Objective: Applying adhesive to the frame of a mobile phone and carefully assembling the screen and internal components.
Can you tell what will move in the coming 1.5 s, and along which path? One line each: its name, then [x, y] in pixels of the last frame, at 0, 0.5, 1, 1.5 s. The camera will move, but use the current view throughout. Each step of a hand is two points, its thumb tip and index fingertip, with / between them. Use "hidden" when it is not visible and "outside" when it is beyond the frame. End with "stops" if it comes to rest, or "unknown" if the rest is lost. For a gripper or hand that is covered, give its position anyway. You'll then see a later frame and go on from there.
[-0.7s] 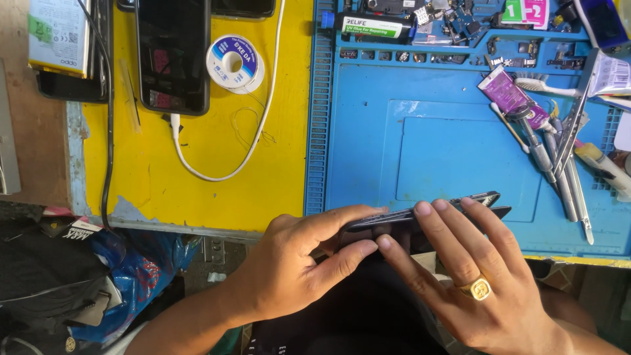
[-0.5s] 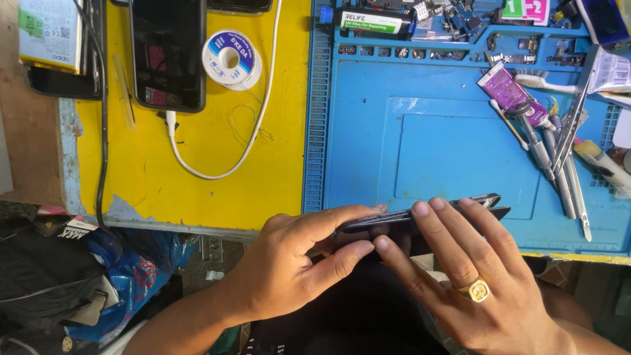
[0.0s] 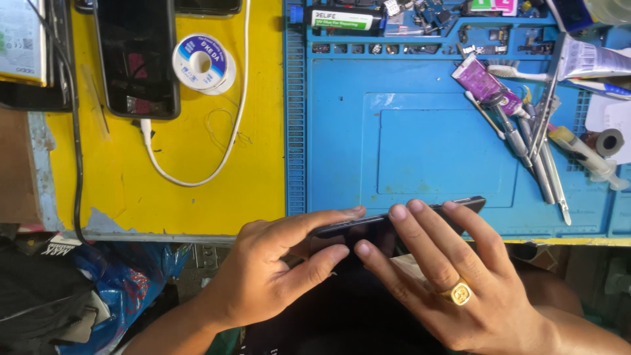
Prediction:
black smartphone: [392, 227] [368, 230] [367, 243] [350, 213]
left hand: [342, 256]/[355, 214] [306, 240]/[309, 212] [299, 251]/[299, 218] [273, 228]/[267, 196]
right hand: [391, 264]/[360, 244] [460, 238]/[462, 181] [461, 236]/[455, 214] [465, 235]/[438, 206]

